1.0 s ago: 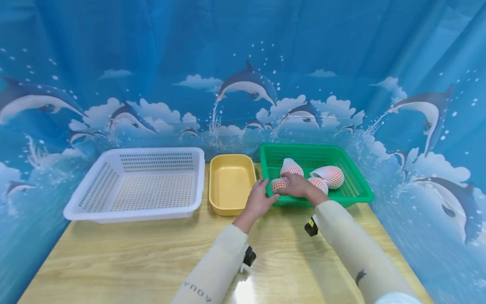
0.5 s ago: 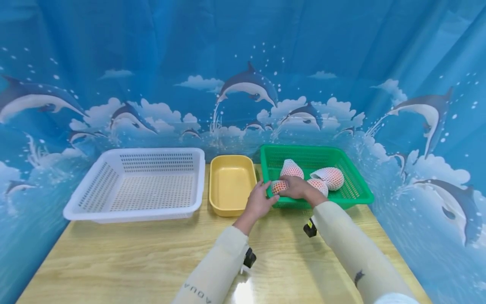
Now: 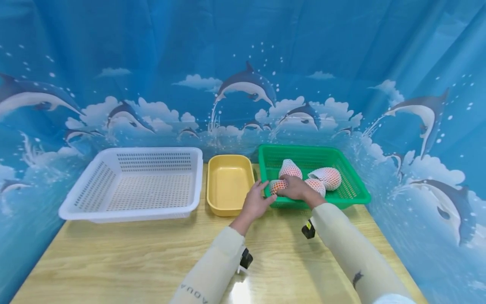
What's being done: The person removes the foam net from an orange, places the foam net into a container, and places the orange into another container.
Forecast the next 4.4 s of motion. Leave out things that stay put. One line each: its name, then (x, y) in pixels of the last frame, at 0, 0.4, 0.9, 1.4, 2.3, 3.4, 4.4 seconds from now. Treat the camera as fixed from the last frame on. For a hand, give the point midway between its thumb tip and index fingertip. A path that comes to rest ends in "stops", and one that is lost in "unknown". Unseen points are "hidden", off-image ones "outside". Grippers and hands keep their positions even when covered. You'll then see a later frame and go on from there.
orange: (279, 187) (280, 185) (280, 179) (270, 175) (247, 195) (241, 216) (240, 207)
white foam net: (279, 186) (280, 184) (280, 179) (270, 174) (248, 194) (245, 215) (243, 205)
left hand: (271, 187) (270, 185) (258, 176) (248, 171) (244, 183) (237, 209) (233, 203)
right hand: (278, 185) (280, 182) (282, 174) (272, 172) (249, 194) (249, 212) (247, 207)

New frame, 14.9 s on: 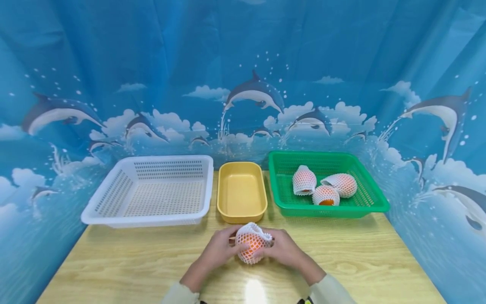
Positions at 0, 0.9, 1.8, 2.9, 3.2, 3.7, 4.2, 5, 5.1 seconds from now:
right hand: (251, 243) (252, 238) (251, 241) (255, 235) (253, 234) (251, 240) (252, 241) (260, 238) (260, 238)

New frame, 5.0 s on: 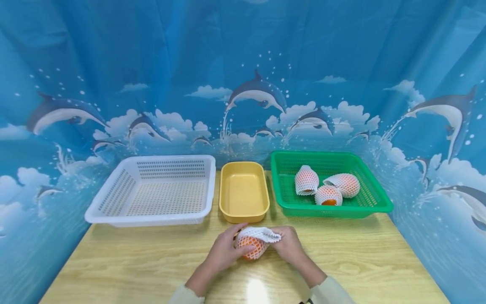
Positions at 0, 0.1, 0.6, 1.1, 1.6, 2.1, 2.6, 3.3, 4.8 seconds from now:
right hand: (262, 238) (262, 238) (254, 236) (252, 240) (255, 243) (262, 239) (262, 237) (254, 240) (258, 238)

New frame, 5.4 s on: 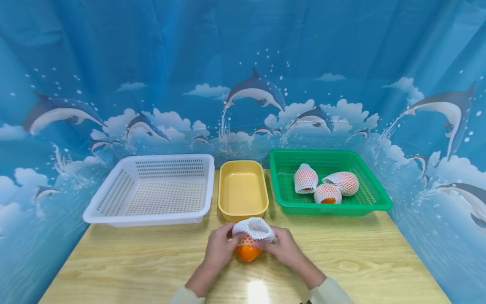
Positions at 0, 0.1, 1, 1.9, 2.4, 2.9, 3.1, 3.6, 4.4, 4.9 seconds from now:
white foam net: (253, 231) (253, 230) (257, 233) (259, 237) (262, 237) (262, 221) (262, 217) (258, 207) (246, 185) (240, 179)
left hand: (244, 234) (244, 234) (248, 235) (248, 231) (250, 234) (253, 239) (252, 239) (248, 241) (248, 243) (247, 245)
right hand: (254, 238) (255, 238) (260, 234) (259, 234) (262, 231) (261, 225) (261, 223) (262, 221) (249, 202) (244, 194)

